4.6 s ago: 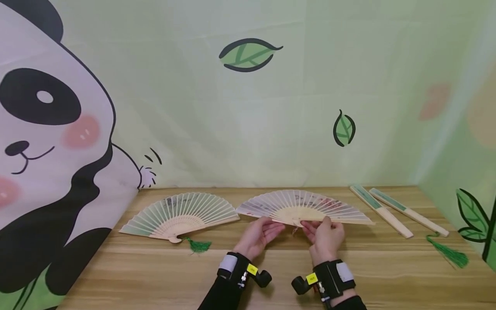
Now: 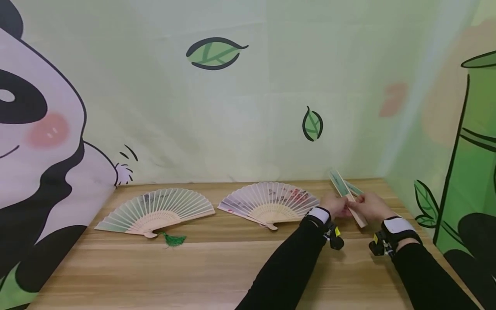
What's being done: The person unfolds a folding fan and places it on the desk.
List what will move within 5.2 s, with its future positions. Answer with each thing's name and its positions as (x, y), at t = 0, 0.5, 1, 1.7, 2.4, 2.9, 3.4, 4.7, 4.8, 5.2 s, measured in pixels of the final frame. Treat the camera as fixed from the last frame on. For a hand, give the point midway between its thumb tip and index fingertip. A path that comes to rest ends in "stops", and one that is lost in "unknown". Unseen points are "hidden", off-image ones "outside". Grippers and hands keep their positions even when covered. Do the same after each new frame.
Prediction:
green folding fan without tassel: (347, 197) (326, 190) (273, 185) (247, 174) (248, 179) (247, 176) (247, 171) (248, 169) stops
left hand: (338, 199) (317, 191) (267, 184) (243, 173) (244, 178) (239, 178) (233, 175) stops
right hand: (342, 202) (317, 193) (266, 186) (244, 180) (246, 183) (245, 182) (254, 177) (260, 175) (261, 174) (264, 172)

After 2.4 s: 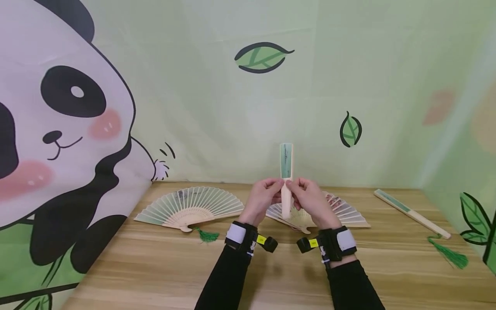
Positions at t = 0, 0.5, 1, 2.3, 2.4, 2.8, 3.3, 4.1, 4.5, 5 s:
green folding fan without tassel: (286, 180) (285, 177) (285, 172) (286, 170) (286, 170) (288, 168) (290, 166) (293, 164) stops
left hand: (280, 179) (275, 179) (268, 176) (265, 177) stops
right hand: (283, 184) (281, 183) (290, 179) (296, 177) (298, 176) (301, 174) (306, 173) (312, 174) (313, 174) (318, 175)

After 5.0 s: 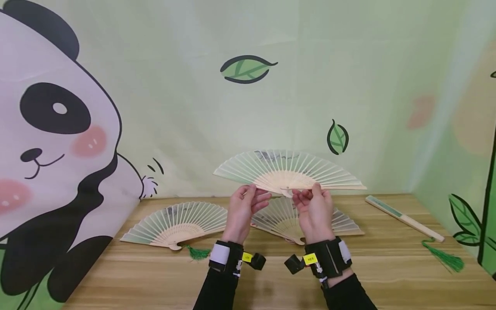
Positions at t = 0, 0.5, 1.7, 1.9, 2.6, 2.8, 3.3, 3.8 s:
green folding fan without tassel: (287, 171) (288, 169) (241, 255) (239, 262) stops
left hand: (254, 183) (253, 185) (210, 276) (208, 281) (205, 280) (205, 286) (226, 290) (256, 274)
right hand: (308, 182) (308, 181) (266, 272) (264, 276) (263, 274) (264, 276) (257, 293) (280, 275)

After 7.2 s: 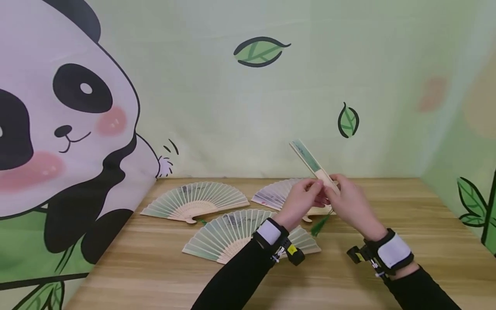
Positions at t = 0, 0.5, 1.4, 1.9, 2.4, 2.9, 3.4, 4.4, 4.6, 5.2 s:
green folding fan with tassel: (320, 175) (288, 175) (285, 172) (285, 168) (284, 165) (284, 163) (286, 160) stops
left hand: (316, 181) (286, 180) (279, 181) (278, 178) (275, 176) (272, 175) (271, 173) (269, 172) stops
right hand: (317, 180) (290, 180) (283, 180) (285, 174) (287, 173) (291, 172) (296, 169) (300, 169) stops

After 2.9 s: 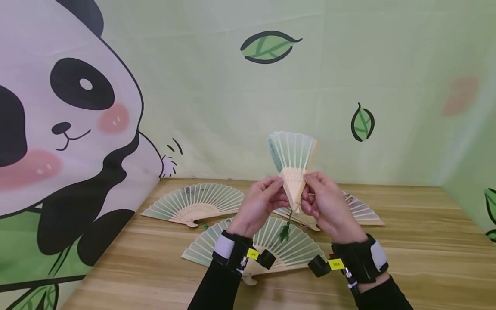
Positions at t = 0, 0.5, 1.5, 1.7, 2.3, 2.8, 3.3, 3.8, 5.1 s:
green folding fan with tassel: (293, 168) (295, 165) (296, 163) (295, 163) (295, 163) (296, 162) (296, 161) (297, 160) (299, 156)
left hand: (279, 180) (278, 178) (275, 176) (275, 176) (274, 174) (272, 173) (270, 173) stops
right hand: (299, 177) (305, 175) (309, 174) (309, 174) (311, 173) (307, 177) (311, 174) (313, 173) (321, 171)

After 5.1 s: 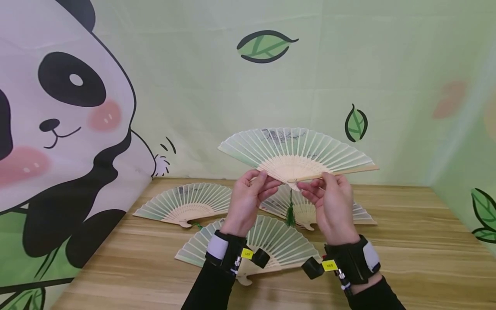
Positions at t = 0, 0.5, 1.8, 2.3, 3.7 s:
green folding fan with tassel: (295, 156) (299, 155) (311, 161) (389, 213) hidden
left hand: (263, 172) (267, 173) (285, 179) (355, 220) unknown
right hand: (316, 171) (322, 171) (338, 176) (410, 224) unknown

